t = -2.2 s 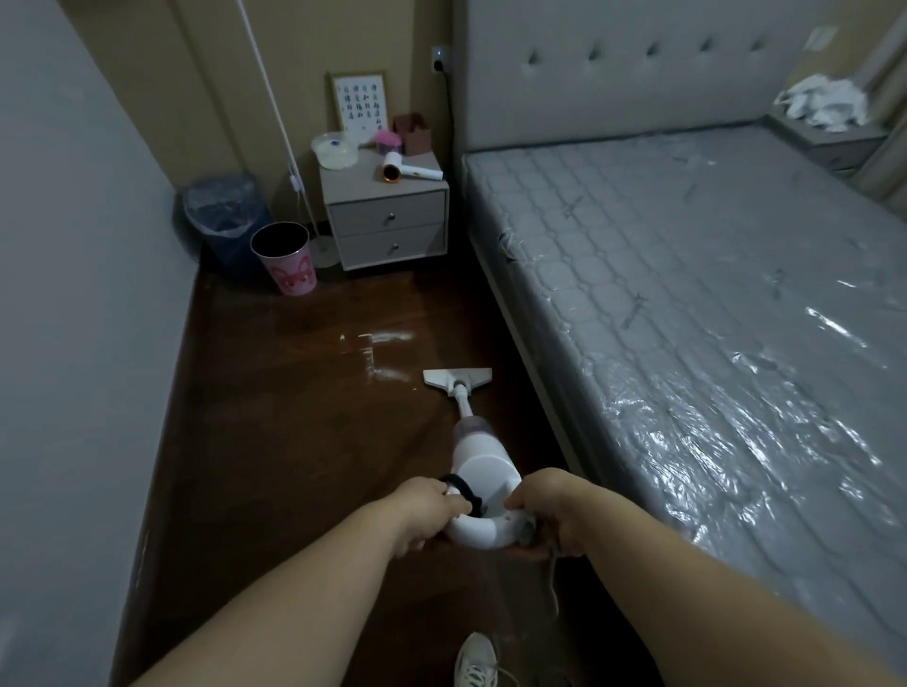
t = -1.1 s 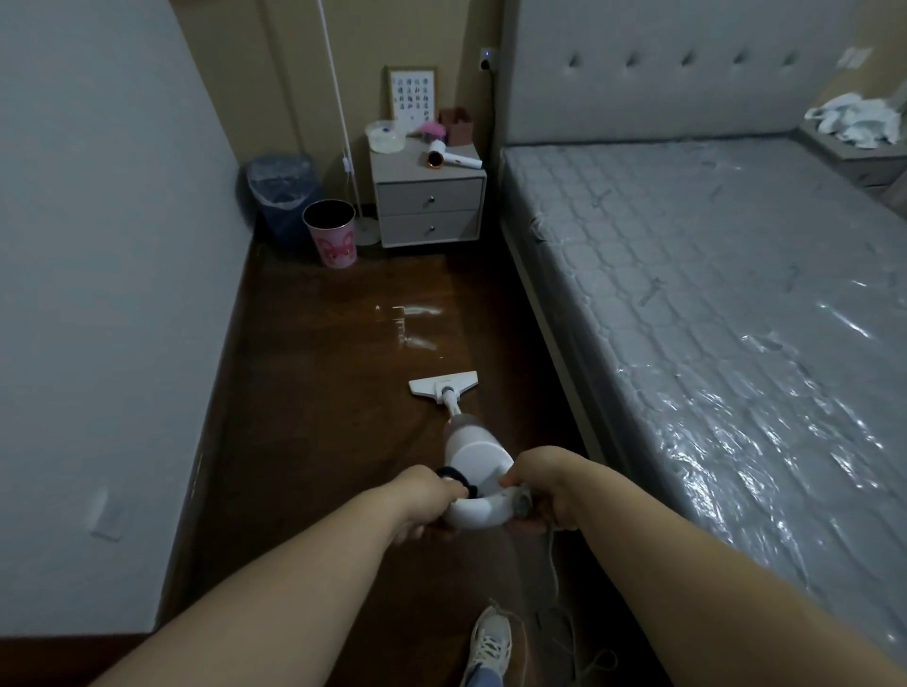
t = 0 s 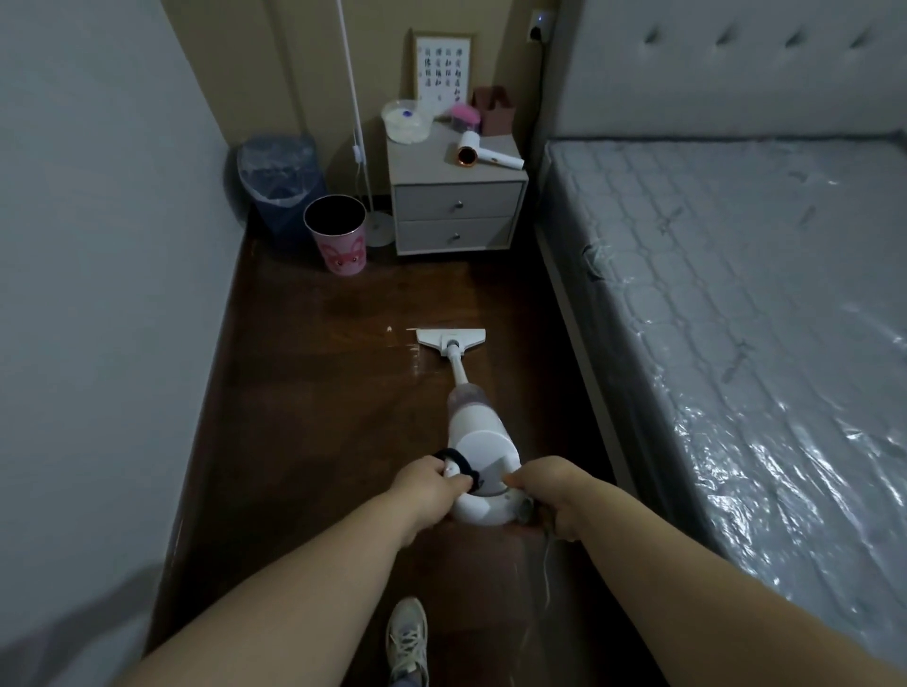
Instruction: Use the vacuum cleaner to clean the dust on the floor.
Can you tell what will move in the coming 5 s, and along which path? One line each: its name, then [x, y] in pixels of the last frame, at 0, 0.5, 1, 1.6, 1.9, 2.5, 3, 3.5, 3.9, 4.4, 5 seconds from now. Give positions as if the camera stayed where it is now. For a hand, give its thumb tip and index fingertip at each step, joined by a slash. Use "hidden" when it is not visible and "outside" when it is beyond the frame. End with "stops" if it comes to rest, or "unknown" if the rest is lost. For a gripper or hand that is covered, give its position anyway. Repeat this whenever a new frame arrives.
white corded stick vacuum cleaner: [475, 422] [462, 395] [521, 577] [490, 662] [443, 555] [377, 416] [397, 533] [371, 647] [294, 523] [246, 394] [249, 398]
left hand: [467, 471]/[451, 461] [453, 442]/[440, 436] [527, 662]/[502, 638] outside [424, 628]/[415, 613] [351, 470]/[346, 462] [374, 604]/[367, 583] outside [259, 592]/[265, 579] [200, 432]/[210, 422] [202, 426]/[216, 422]
right hand: [506, 480]/[512, 484] [493, 450]/[498, 451] [574, 658]/[572, 630] outside [472, 639]/[480, 636] [389, 480]/[399, 482] [418, 619]/[434, 608] outside [306, 614]/[318, 611] [220, 453]/[238, 457] [223, 455]/[245, 459]

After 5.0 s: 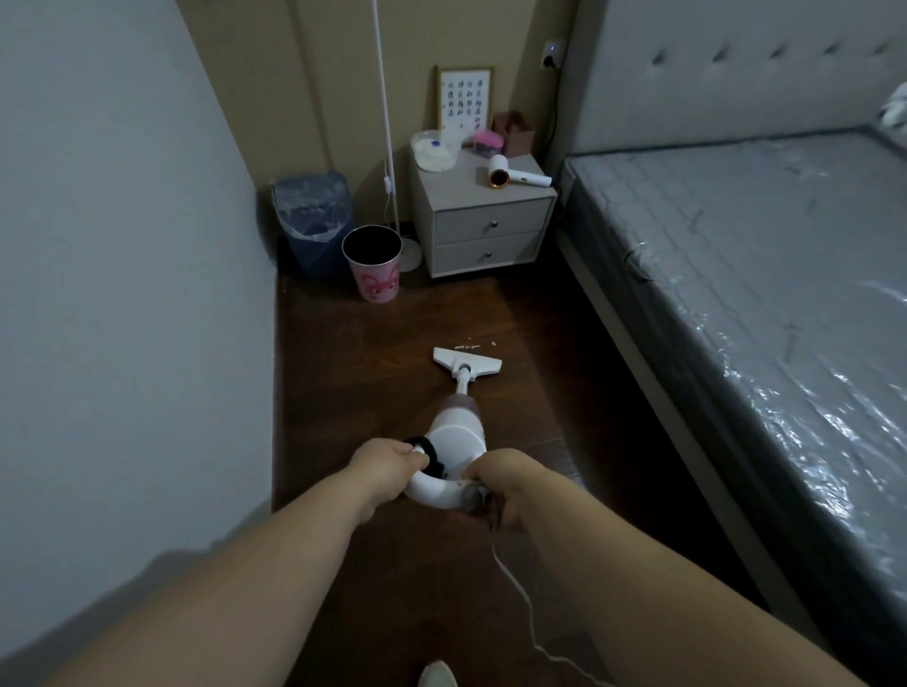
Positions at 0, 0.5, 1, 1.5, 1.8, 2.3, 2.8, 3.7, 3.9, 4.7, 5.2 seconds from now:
white corded stick vacuum cleaner: [456, 424] [488, 395] [531, 350] [556, 366] [577, 450] [600, 448] [637, 348] [773, 554] [829, 669] outside [676, 648]
left hand: [422, 455]/[416, 451] [455, 425]/[444, 422] [507, 376]/[489, 374] [541, 394]/[527, 394] [557, 484]/[547, 482] [590, 481]/[574, 481] [630, 378]/[609, 383] [770, 608]/[757, 616] outside outside outside
right hand: [460, 479]/[462, 482] [494, 447]/[491, 447] [545, 390]/[542, 396] [580, 405]/[583, 411] [602, 514]/[607, 517] [625, 498]/[626, 506] [665, 381]/[655, 388] [829, 625]/[852, 631] outside outside outside

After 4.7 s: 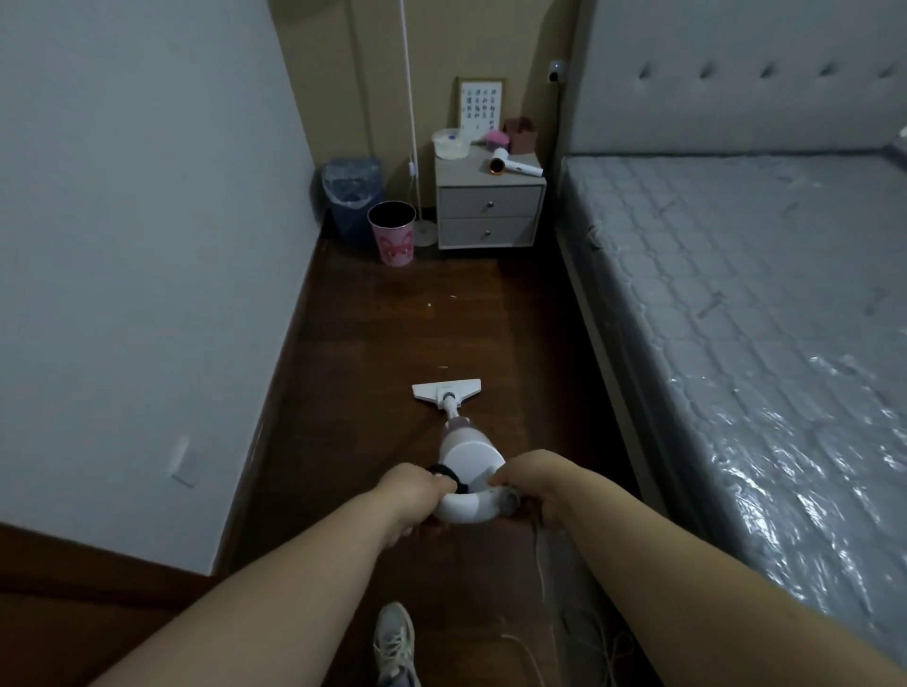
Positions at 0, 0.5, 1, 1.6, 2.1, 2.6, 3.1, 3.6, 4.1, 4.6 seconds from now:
white corded stick vacuum cleaner: [465, 442] [423, 357] [426, 372] [418, 378] [339, 273] [316, 229] [323, 205] [331, 198] [359, 198] [350, 200]
left hand: [452, 479]/[441, 495] [409, 386]/[408, 395] [412, 407]/[411, 415] [403, 410]/[399, 419] [318, 290]/[321, 299] [289, 236]/[289, 249] [297, 210]/[298, 218] [307, 198]/[307, 207] [338, 202]/[338, 210] [334, 208]/[336, 220]
right hand: [487, 485]/[497, 493] [440, 398]/[448, 403] [445, 418]/[453, 421] [435, 419]/[441, 420] [338, 299]/[340, 307] [299, 247]/[303, 259] [303, 220]/[308, 232] [310, 214]/[321, 227] [350, 216]/[357, 228] [344, 217]/[351, 225]

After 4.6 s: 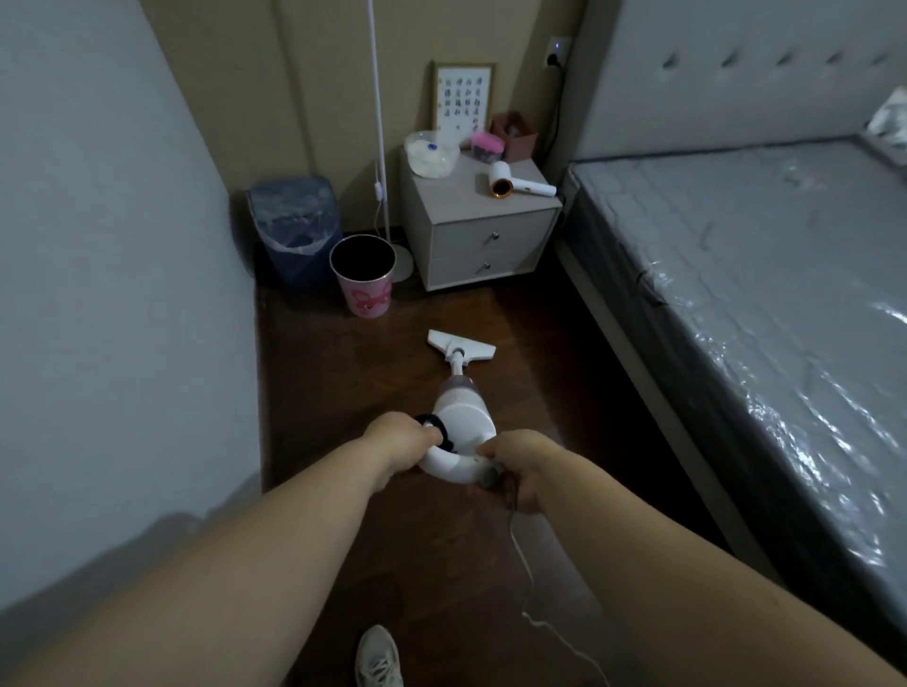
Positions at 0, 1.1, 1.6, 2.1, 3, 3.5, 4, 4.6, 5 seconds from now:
white corded stick vacuum cleaner: [461, 404] [631, 546] [544, 392] [539, 372] outside [466, 514] [412, 428] [615, 618] outside
left hand: [439, 429]/[430, 432] [642, 595]/[620, 607] [554, 428]/[535, 436] [550, 410]/[528, 403] outside [467, 571]/[447, 561] [409, 476]/[397, 473] [598, 684]/[573, 654] outside
right hand: [475, 458]/[480, 457] [662, 584]/[654, 580] [579, 437]/[578, 446] [572, 415]/[574, 424] outside [515, 566]/[516, 559] [448, 473]/[452, 475] outside/[652, 682] outside

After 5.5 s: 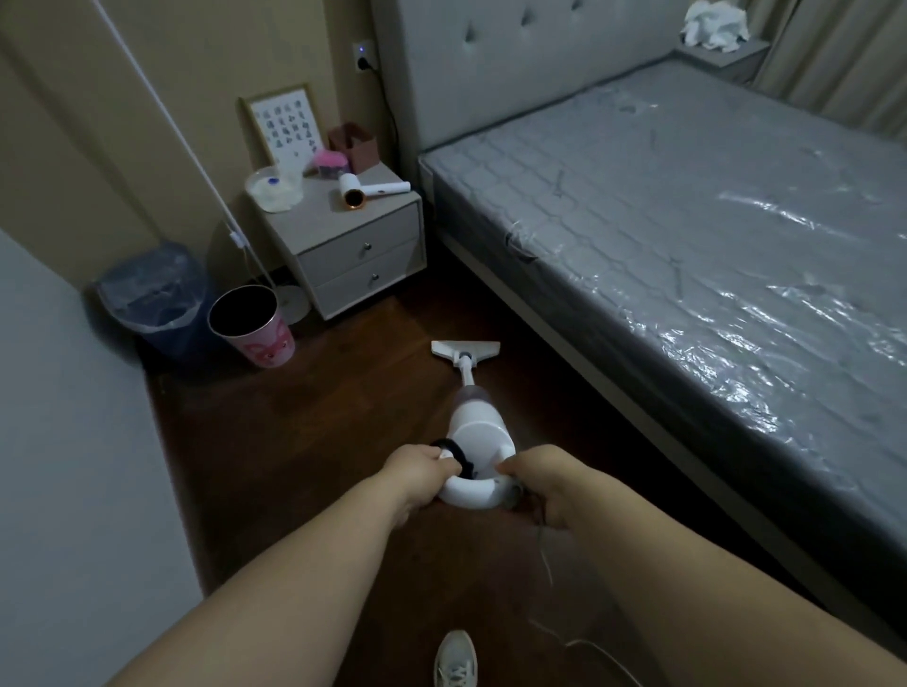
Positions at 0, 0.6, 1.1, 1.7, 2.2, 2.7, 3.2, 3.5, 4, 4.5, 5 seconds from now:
white corded stick vacuum cleaner: [476, 418] [562, 426] outside outside outside hidden hidden hidden hidden hidden outside
left hand: [455, 459]/[444, 448] [535, 472]/[528, 470] outside outside outside unknown
right hand: [499, 470]/[504, 475] [576, 505]/[576, 507] outside outside outside unknown

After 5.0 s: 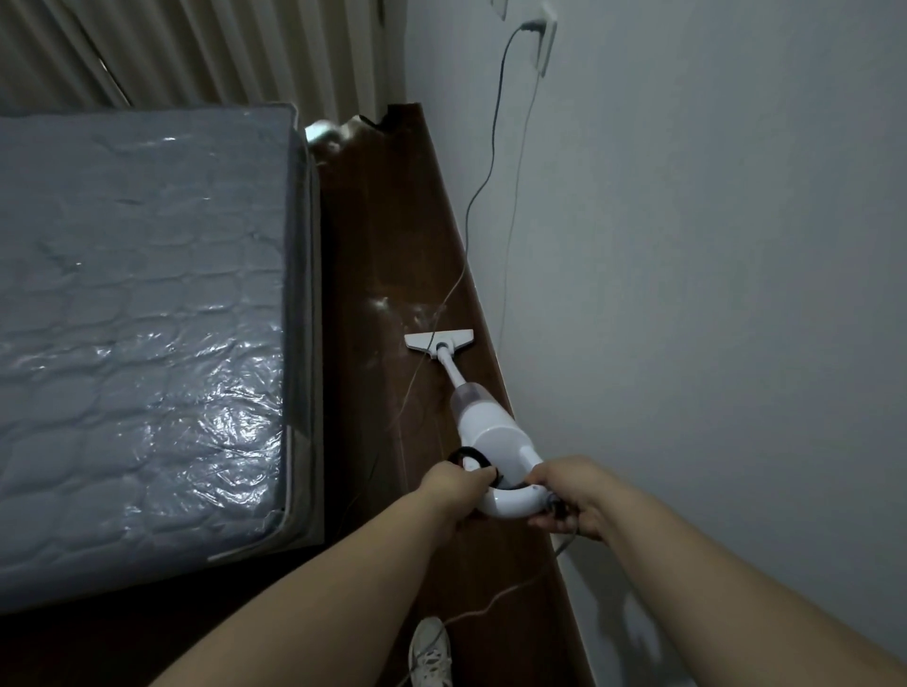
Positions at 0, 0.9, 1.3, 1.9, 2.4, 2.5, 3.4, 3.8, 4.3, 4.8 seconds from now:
white corded stick vacuum cleaner: [483, 421] outside outside [440, 633] outside outside [471, 626] outside outside [351, 587]
left hand: [493, 469]/[478, 482] outside outside outside outside outside outside outside outside [351, 678]/[354, 670]
right hand: [528, 485]/[533, 485] outside outside outside outside outside outside outside outside [406, 665]/[413, 648]

